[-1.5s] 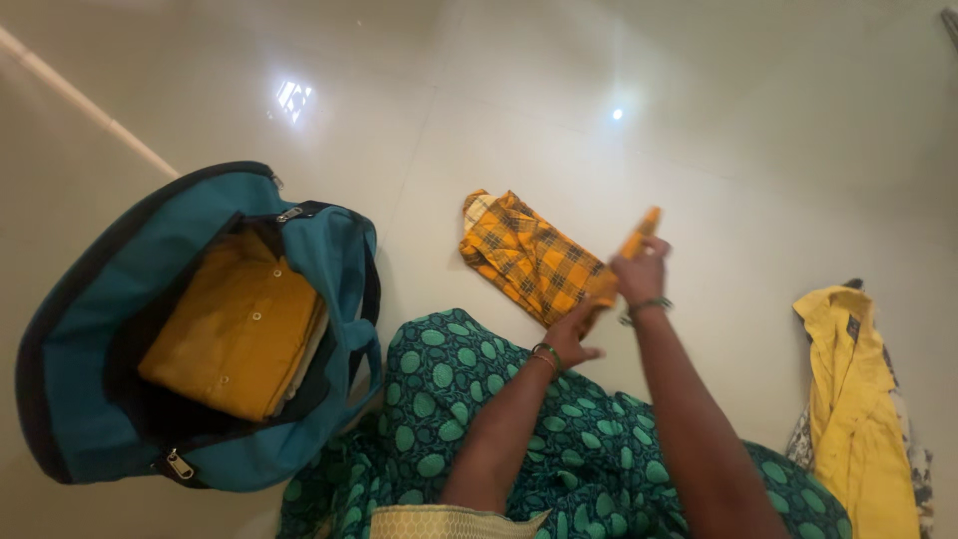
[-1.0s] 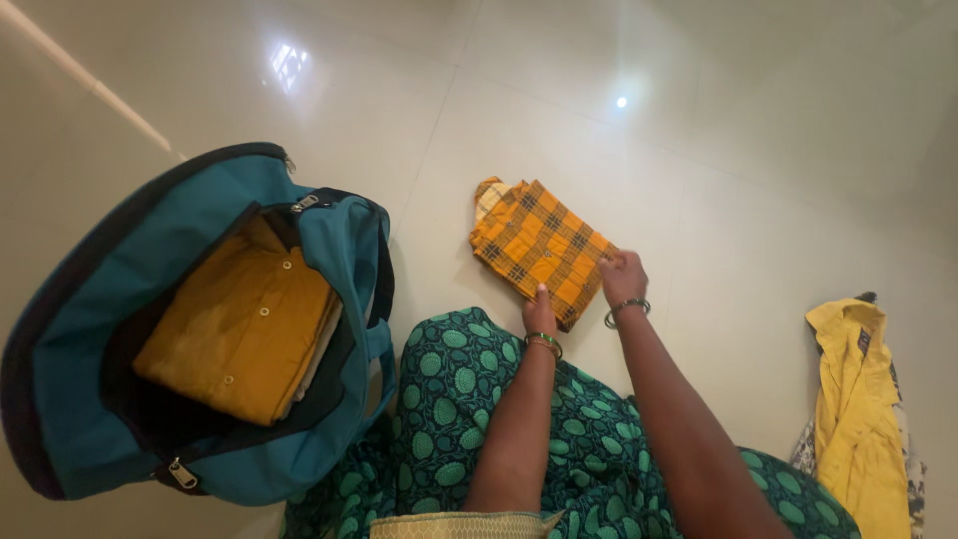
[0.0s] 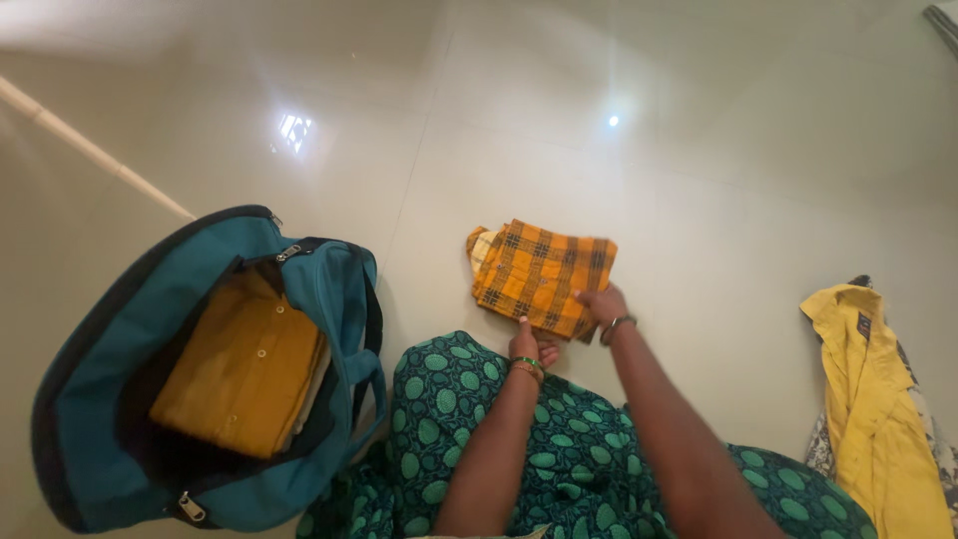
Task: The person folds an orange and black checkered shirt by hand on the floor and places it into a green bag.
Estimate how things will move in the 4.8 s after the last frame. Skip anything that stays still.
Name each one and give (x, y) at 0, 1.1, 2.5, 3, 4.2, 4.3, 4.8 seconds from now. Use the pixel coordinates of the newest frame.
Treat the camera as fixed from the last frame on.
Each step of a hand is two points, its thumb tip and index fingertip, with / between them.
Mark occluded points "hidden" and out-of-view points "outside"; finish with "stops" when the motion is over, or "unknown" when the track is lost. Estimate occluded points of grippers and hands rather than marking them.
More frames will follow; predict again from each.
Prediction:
orange and black checkered shirt: (542, 279) (624, 339) (609, 348) (619, 333) (611, 332) (608, 332) (614, 337)
left hand: (523, 317)/(536, 328) (587, 348)/(574, 321) (566, 296)/(559, 303) (581, 316)/(567, 314) (577, 351)/(570, 356) (574, 352)/(567, 357) (577, 355)/(566, 344)
right hand: (575, 293)/(578, 286) (662, 367)/(670, 344) (659, 302)/(652, 309) (664, 319)/(662, 320) (654, 359)/(656, 358) (651, 360)/(655, 363) (666, 363)/(675, 362)

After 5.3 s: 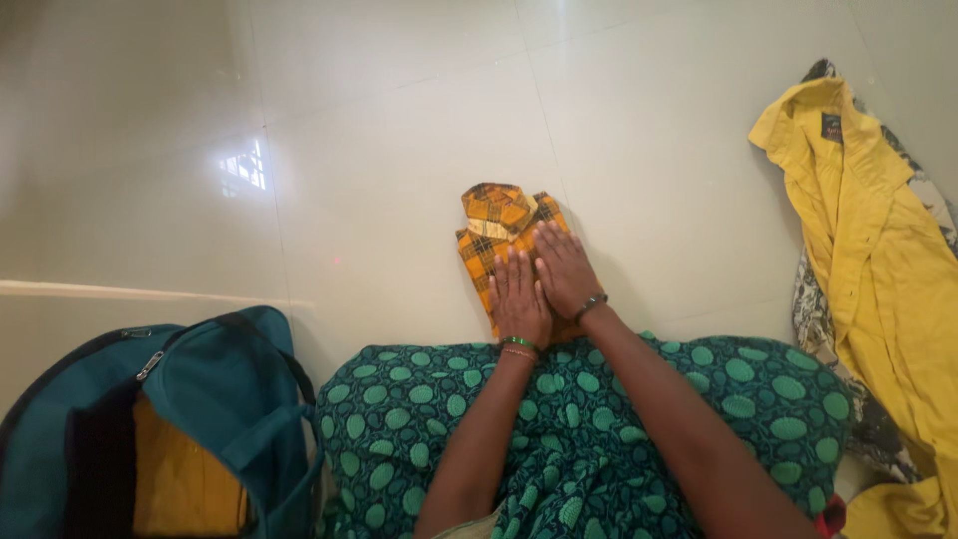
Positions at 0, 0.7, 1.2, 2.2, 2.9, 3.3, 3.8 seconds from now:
orange and black checkered shirt: (518, 262) (520, 262) (514, 268) (519, 277) (527, 279) (528, 280) (521, 277)
left hand: (535, 281)/(515, 252) (478, 238)/(453, 220) (471, 193)/(447, 204) (469, 244)/(469, 230) (507, 270)/(501, 271) (489, 242)/(490, 241) (467, 257)/(467, 250)
right hand: (540, 260)/(538, 228) (543, 213)/(553, 195) (507, 197)/(518, 191) (552, 235)/(545, 228) (561, 244)/(552, 242) (547, 258)/(539, 251) (553, 247)/(546, 240)

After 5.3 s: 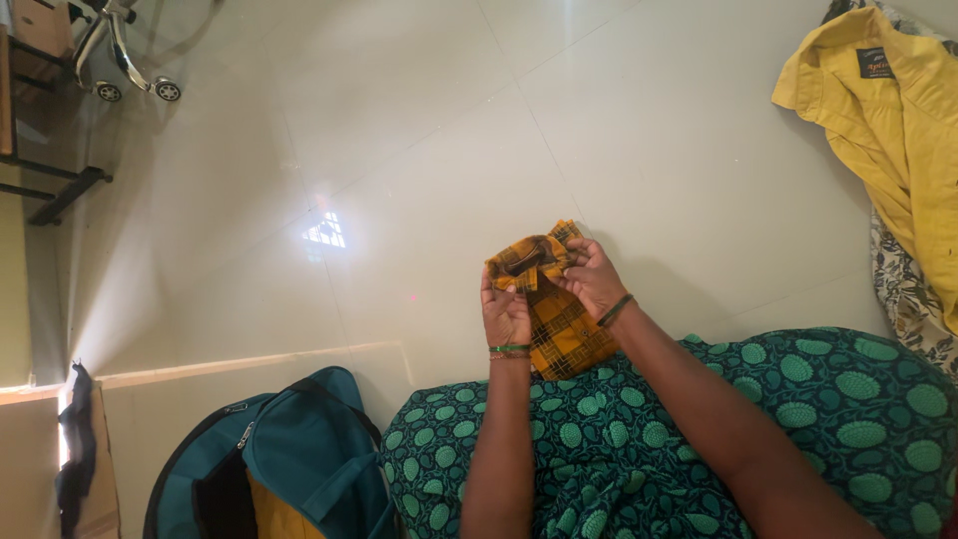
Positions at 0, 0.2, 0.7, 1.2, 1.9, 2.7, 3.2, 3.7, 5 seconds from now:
left hand: (514, 287)/(491, 263) (511, 291)/(489, 265) (493, 281)/(487, 268) (477, 237)/(471, 246) (498, 243)/(482, 230) (497, 248)/(493, 243) (484, 275)/(487, 255) (494, 291)/(487, 268) (613, 366)/(612, 334)
right hand: (566, 273)/(569, 243) (567, 270)/(575, 232) (564, 270)/(563, 244) (566, 247)/(561, 244) (528, 228)/(524, 218) (550, 240)/(535, 218) (561, 236)/(558, 229) (577, 220)/(577, 206) (559, 307)/(556, 271)

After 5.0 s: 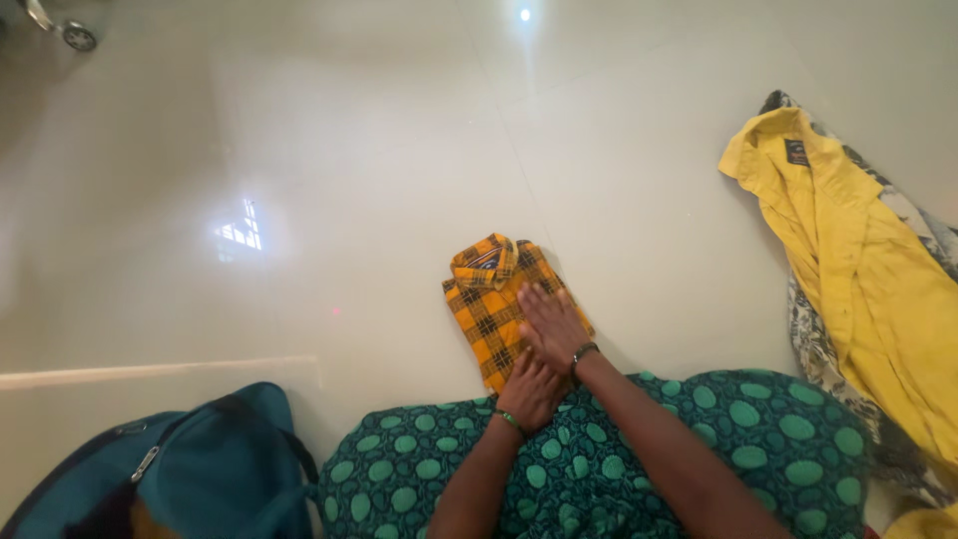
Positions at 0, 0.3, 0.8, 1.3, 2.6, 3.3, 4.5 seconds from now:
left hand: (567, 390)/(567, 359) (565, 391)/(572, 358) (572, 392)/(577, 358) (542, 346)/(529, 312) (499, 367)/(481, 365) (492, 367)/(487, 368) (482, 360)/(483, 367)
right hand: (521, 329)/(520, 294) (528, 256)/(525, 229) (542, 293)/(539, 261) (532, 368)/(524, 320) (578, 322)/(578, 309) (574, 325)/(580, 322) (569, 338)/(577, 343)

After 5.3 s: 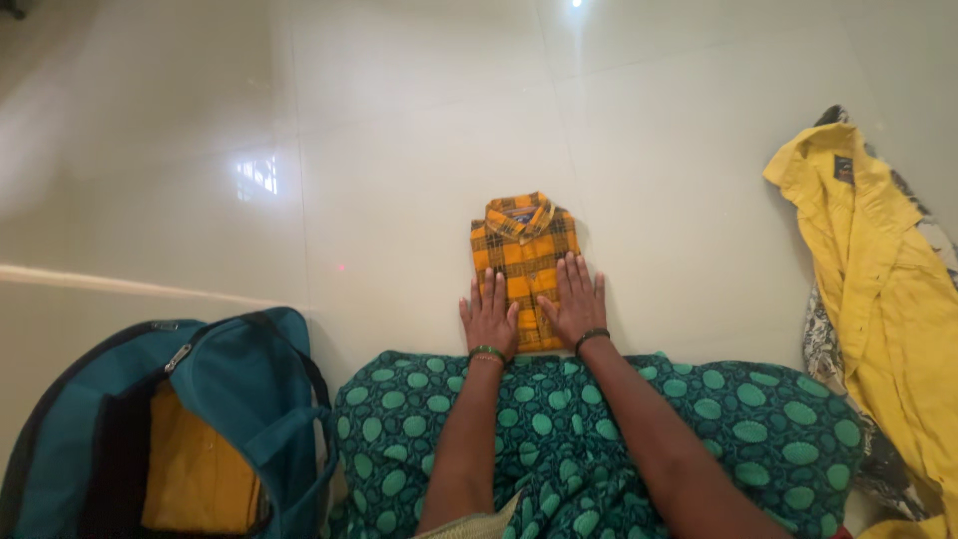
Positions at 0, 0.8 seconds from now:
left hand: (515, 305)/(498, 274) (535, 306)/(527, 274)
right hand: (541, 299)/(564, 260) (538, 250)/(544, 224)

